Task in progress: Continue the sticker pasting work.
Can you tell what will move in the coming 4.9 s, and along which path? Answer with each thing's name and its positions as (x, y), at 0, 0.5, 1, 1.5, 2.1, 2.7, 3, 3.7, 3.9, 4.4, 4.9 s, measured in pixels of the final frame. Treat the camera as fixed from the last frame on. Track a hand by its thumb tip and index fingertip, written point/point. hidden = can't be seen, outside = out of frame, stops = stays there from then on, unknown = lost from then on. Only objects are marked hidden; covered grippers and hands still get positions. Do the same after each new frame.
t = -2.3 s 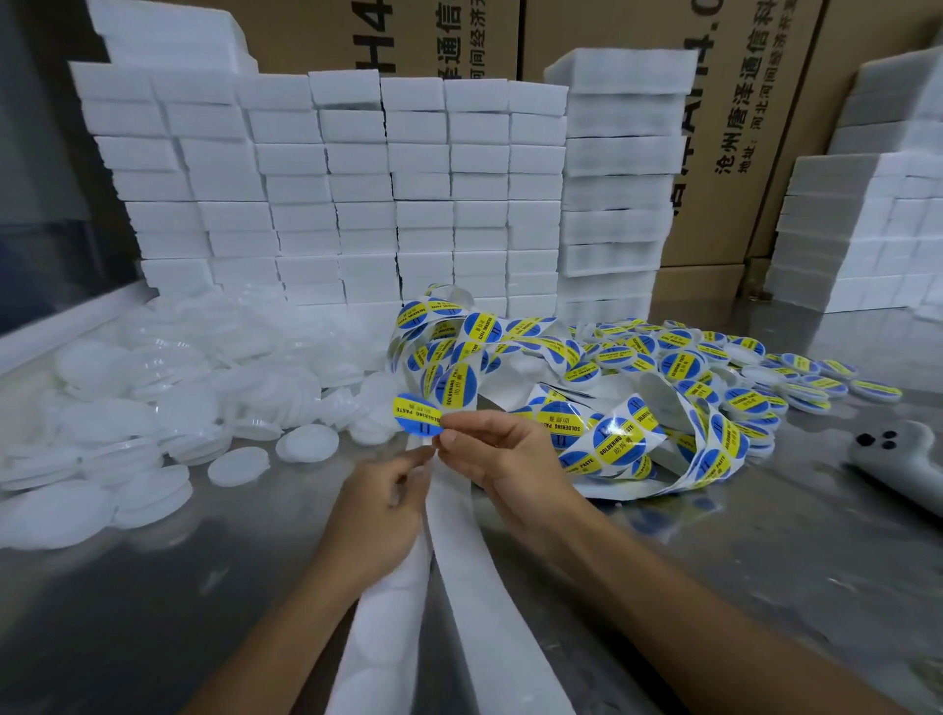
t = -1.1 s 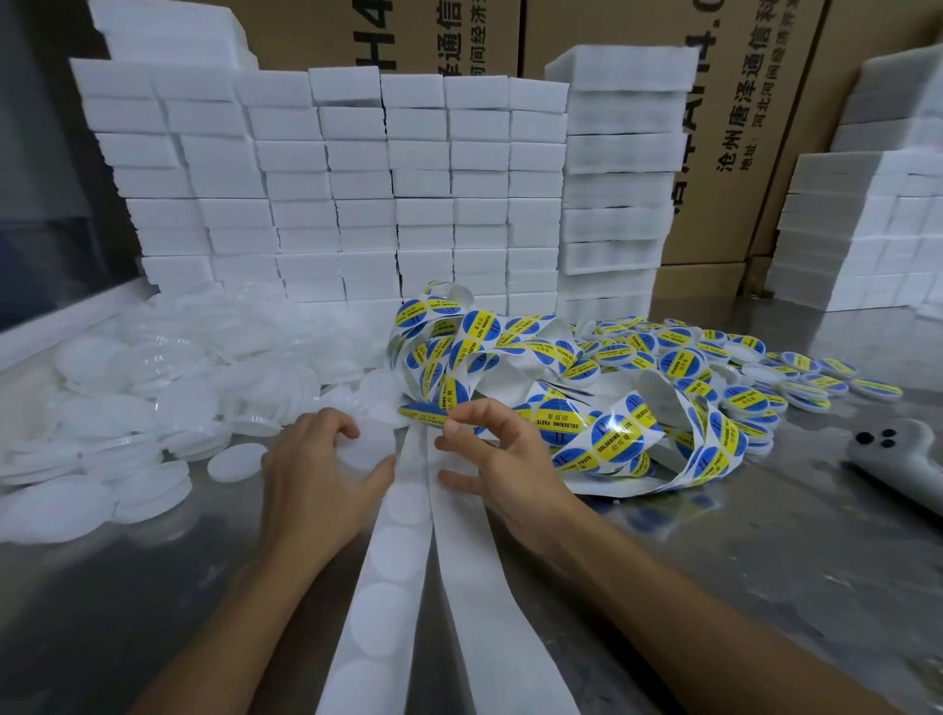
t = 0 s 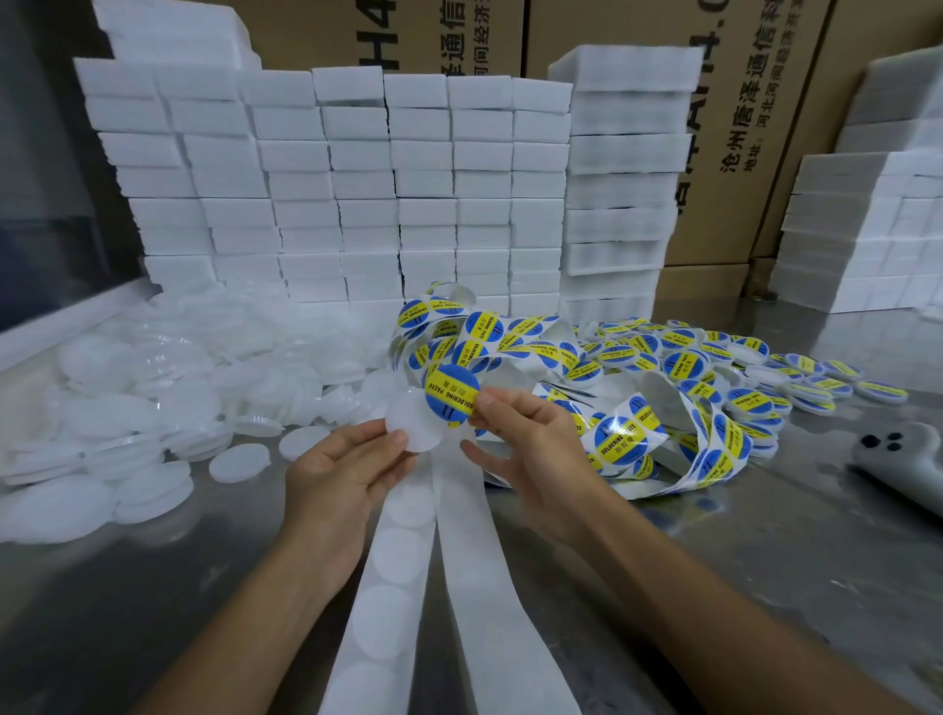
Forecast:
blue and yellow round sticker: (451, 392) (427, 420) (428, 420) (436, 419) (456, 453) (446, 449) (444, 435) (439, 443) (465, 419) hidden hidden
white round plastic lid: (415, 420) (422, 423) (426, 422) (434, 419) (454, 454) (447, 449) (445, 434) (440, 443) (465, 421) hidden hidden
left hand: (401, 438)/(390, 427) (405, 438)/(402, 423) (410, 438)/(401, 424) (432, 450)/(417, 425) (454, 464)/(439, 455) (424, 436)/(432, 434) (416, 435)/(431, 425) (411, 424)/(424, 422) (417, 419)/(430, 438) (473, 491)/(458, 450) (474, 493)/(458, 448)
right hand: (470, 402)/(465, 401) (451, 418)/(448, 417) (450, 420)/(448, 422) (456, 415)/(471, 406) (444, 410)/(467, 433) (454, 408)/(475, 435) (421, 453)/(433, 407) (407, 474)/(417, 411) (437, 427)/(447, 408) (608, 358)/(635, 364) (526, 347)/(546, 369)

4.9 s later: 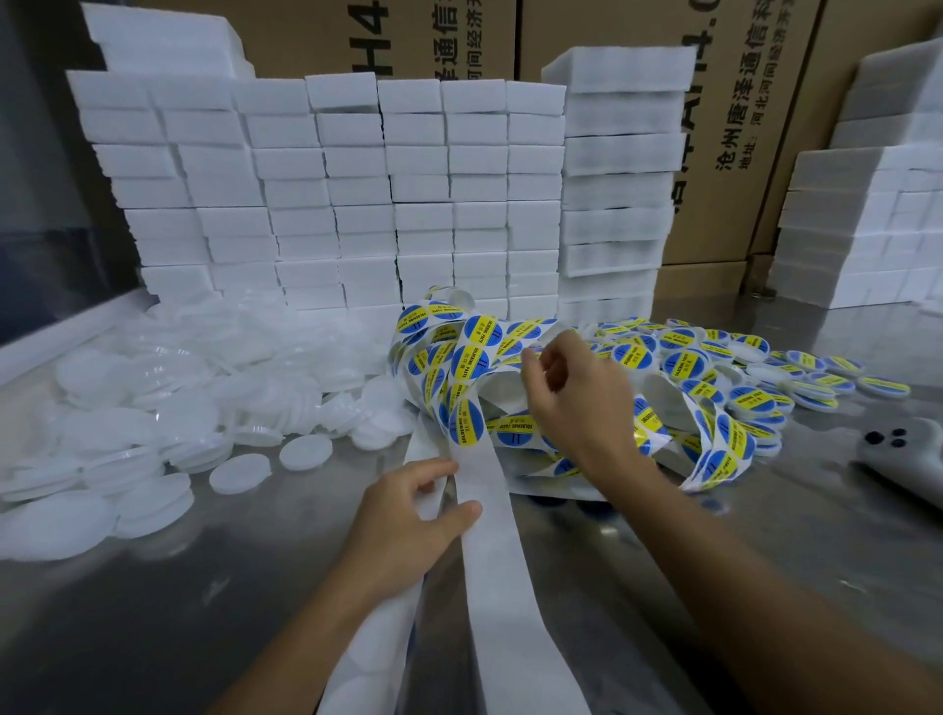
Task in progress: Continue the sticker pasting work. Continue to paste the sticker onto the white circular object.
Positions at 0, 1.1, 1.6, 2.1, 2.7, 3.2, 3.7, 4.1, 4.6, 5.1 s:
blue and yellow round sticker: (466, 422) (466, 422) (458, 400) (456, 401) (473, 388) (433, 434) (444, 431) (447, 392) (469, 362) (477, 367)
white round plastic lid: (240, 473) (240, 473) (240, 473) (240, 473) (240, 473) (237, 471) (298, 481) (405, 442) (440, 429) (420, 429)
long white sticker backing strip: (500, 585) (493, 583) (446, 578) (459, 584) (457, 572) (486, 591) stops
left hand: (477, 499)/(459, 454) (429, 461)/(416, 432) (427, 448)/(415, 412) (436, 453)/(419, 421) (444, 480)/(451, 458) (311, 474)/(275, 470) (322, 482)/(300, 473) (391, 422)/(404, 417) (401, 414)/(425, 454) (400, 440)/(406, 428)
right hand: (526, 352)/(547, 373) (442, 439)/(437, 415) (450, 418)/(453, 401) (459, 411)/(466, 416) (488, 387)/(487, 387) (445, 443)/(448, 410) (456, 424)/(455, 404) (454, 414)/(458, 388) (458, 420)/(480, 366) (451, 435)/(449, 403)

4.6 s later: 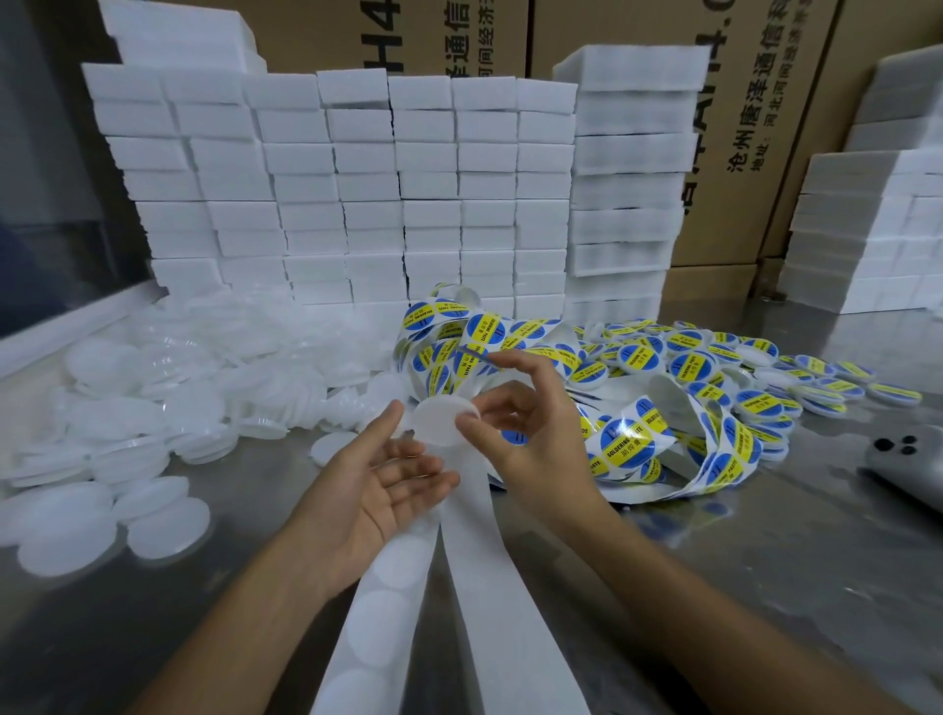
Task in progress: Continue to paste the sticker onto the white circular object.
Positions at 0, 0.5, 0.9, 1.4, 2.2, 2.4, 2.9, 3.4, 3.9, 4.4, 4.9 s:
blue and yellow round sticker: (474, 358) (482, 363) (448, 417) (441, 424) (447, 421) (443, 421) (462, 439) (446, 430) (430, 451) (430, 458) (600, 319)
white round plastic lid: (443, 423) (424, 423) (426, 425) (433, 427) (442, 422) (438, 422) (459, 440) (445, 430) (428, 452) (435, 458) (602, 319)
left hand: (405, 409)/(428, 449) (404, 435)/(410, 423) (408, 441)/(407, 426) (412, 441)/(414, 426) (429, 442)/(422, 421) (428, 441)/(417, 423) (453, 458)/(438, 451) (424, 431)/(429, 431) (410, 419)/(423, 428) (412, 417)/(423, 426) (482, 496)/(471, 477)
right hand: (461, 417)/(485, 363) (455, 431)/(453, 399) (468, 406)/(465, 396) (458, 417)/(459, 402) (457, 417)/(464, 390) (456, 418)/(478, 372) (469, 402)/(470, 427) (446, 433)/(464, 430) (441, 436)/(437, 418) (408, 498)/(421, 419) (585, 318)/(608, 326)

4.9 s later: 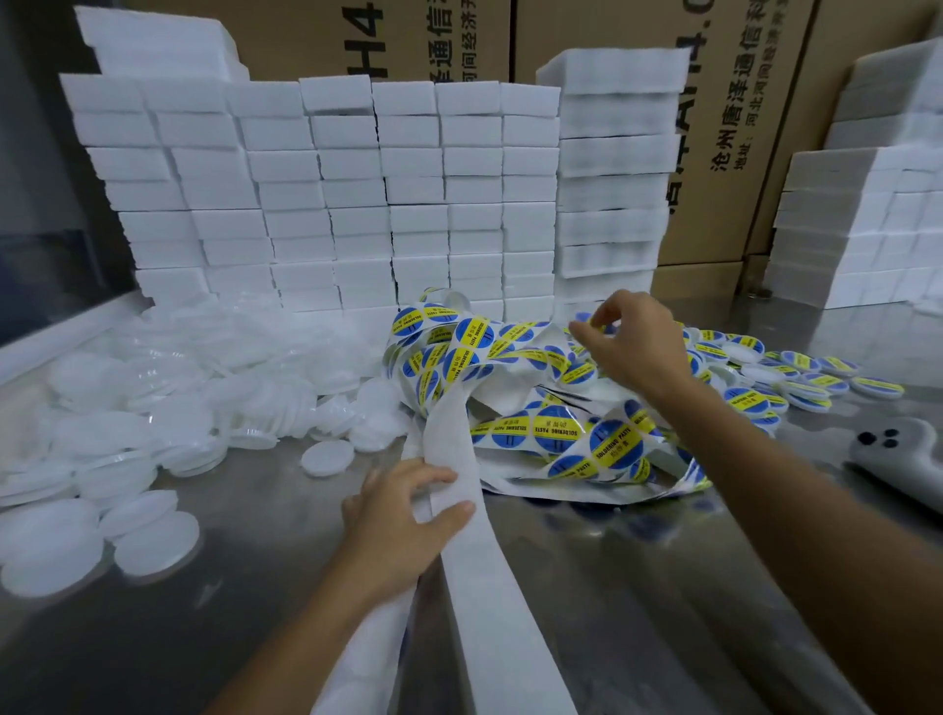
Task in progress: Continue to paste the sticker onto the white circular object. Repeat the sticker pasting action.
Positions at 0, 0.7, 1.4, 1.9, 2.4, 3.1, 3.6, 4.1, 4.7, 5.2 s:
blue and yellow round sticker: hidden (510, 384) (442, 386) (440, 395) (438, 401) (489, 382) (449, 410) (457, 402) (471, 372) (477, 372)
white round plastic lid: (327, 458) (327, 458) (327, 458) (327, 458) (327, 458) (327, 458) (328, 469) (334, 471) (429, 433) (419, 427)
long white sticker backing strip: (480, 582) (477, 575) (472, 576) (422, 573) (439, 582) (443, 577) (516, 592) stops
left hand: (473, 501)/(462, 482) (457, 478)/(454, 468) (434, 442)/(440, 422) (423, 445)/(443, 420) (427, 442)/(447, 430) (432, 455)/(419, 469) (358, 478)/(340, 490) (358, 473)/(324, 456) (442, 452)/(411, 413) (400, 443)/(389, 427)
right hand: (572, 320)/(595, 328) (539, 321)/(548, 334) (464, 429)/(447, 358) (436, 434)/(438, 403) (446, 414)/(450, 408) (514, 372)/(505, 374) (467, 422)/(470, 392) (466, 411)/(470, 411) (450, 429)/(480, 387) (492, 386)/(491, 384)

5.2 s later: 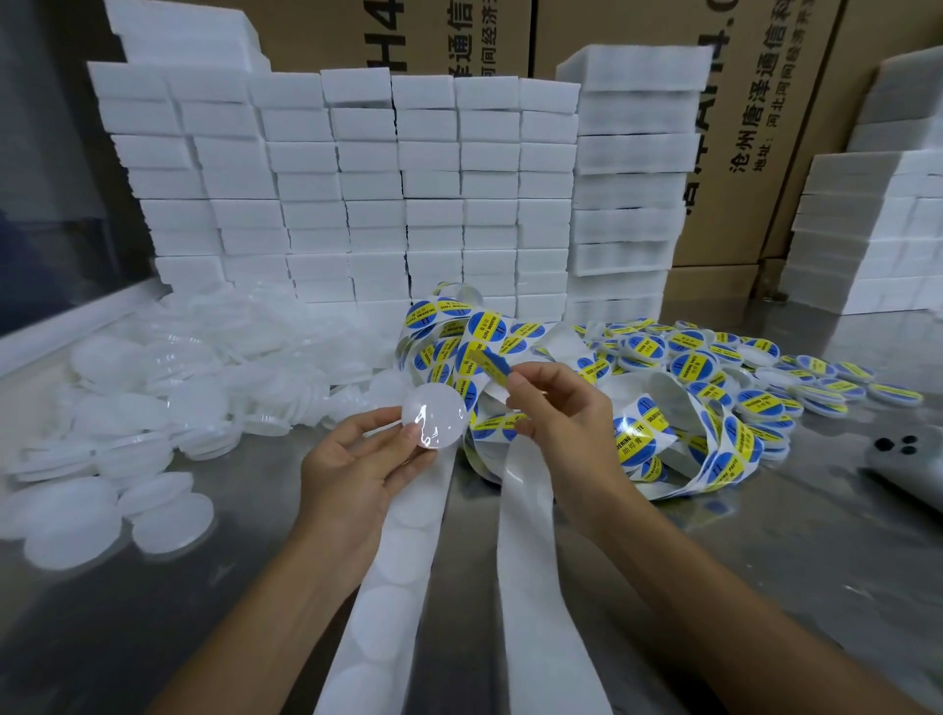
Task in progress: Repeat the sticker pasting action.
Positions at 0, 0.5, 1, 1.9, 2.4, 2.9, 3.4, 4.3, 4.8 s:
blue and yellow round sticker: (492, 364) (443, 415) (444, 417) (451, 412) (455, 410) (444, 436) (445, 433) hidden hidden
white round plastic lid: (435, 416) (439, 416) (441, 417) (480, 436) (452, 414) (442, 437) (443, 434) hidden hidden
long white sticker backing strip: (529, 575) (529, 575) (529, 575) (529, 575) (529, 575) (529, 575) (529, 575) (544, 553) (544, 556)
left hand: (414, 431)/(403, 416) (420, 431)/(409, 416) (425, 432)/(408, 415) (464, 449)/(466, 409) (458, 430)/(469, 409) (416, 423)/(440, 419) (435, 437)/(441, 411) (549, 540)/(551, 497) (547, 539)/(546, 488)
right hand: (507, 379)/(506, 377) (465, 412)/(466, 405) (467, 413)/(468, 406) (470, 427)/(471, 442) (460, 418)/(452, 397) (456, 428)/(455, 412) (445, 443)/(445, 399) (624, 334)/(641, 334) (613, 325)/(623, 347)

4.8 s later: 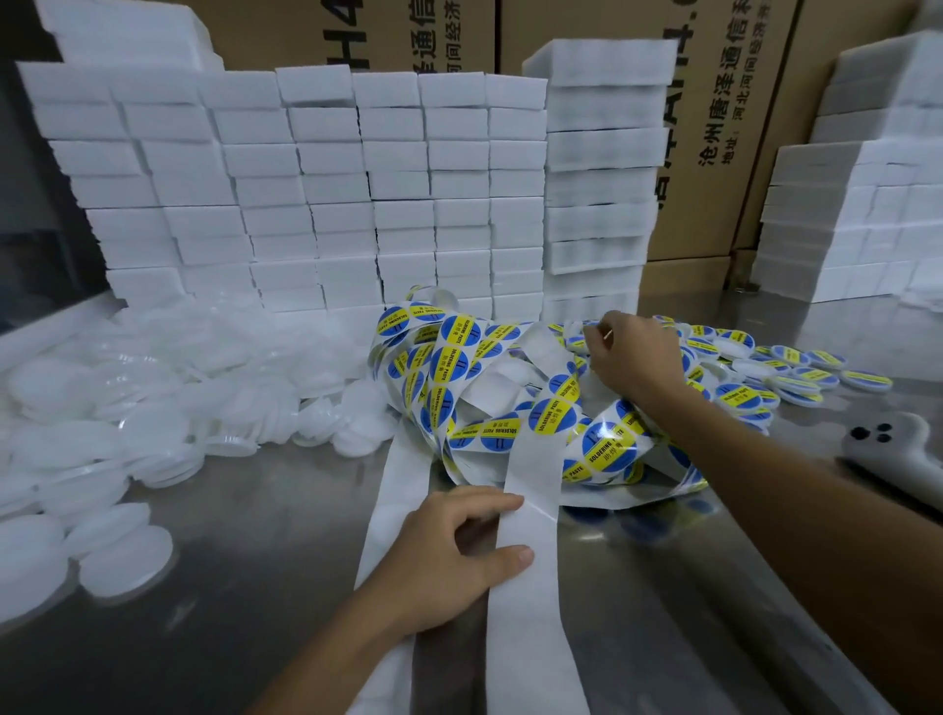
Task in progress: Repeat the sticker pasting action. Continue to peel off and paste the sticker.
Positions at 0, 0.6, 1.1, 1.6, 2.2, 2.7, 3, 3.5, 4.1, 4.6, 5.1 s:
blue and yellow round sticker: (551, 414) (551, 414) (551, 414) (407, 423) (396, 422) (392, 428) (379, 436) (403, 413) (355, 479) (377, 471) (382, 480)
long white sticker backing strip: (526, 575) (540, 587) (543, 586) (437, 599) (436, 605) (441, 608) (436, 615) (436, 619) (456, 630) stops
left hand: (530, 553)/(527, 498) (521, 536)/(519, 489) (475, 489)/(470, 493) (416, 444)/(413, 439) (395, 450)/(407, 454) (387, 451)/(398, 471) (387, 448)/(386, 482) (377, 469)/(377, 483) (131, 519)/(8, 504) (244, 476)/(142, 475) (259, 475)/(241, 474)
right hand: (590, 324)/(601, 346) (499, 352)/(534, 355) (514, 353)/(495, 322) (438, 393)/(434, 325) (411, 440)/(415, 435) (407, 449)/(409, 442) (404, 452)/(401, 443) (429, 411)/(425, 414) (390, 476)/(374, 452) (397, 448)/(385, 444) (398, 458)/(392, 447)

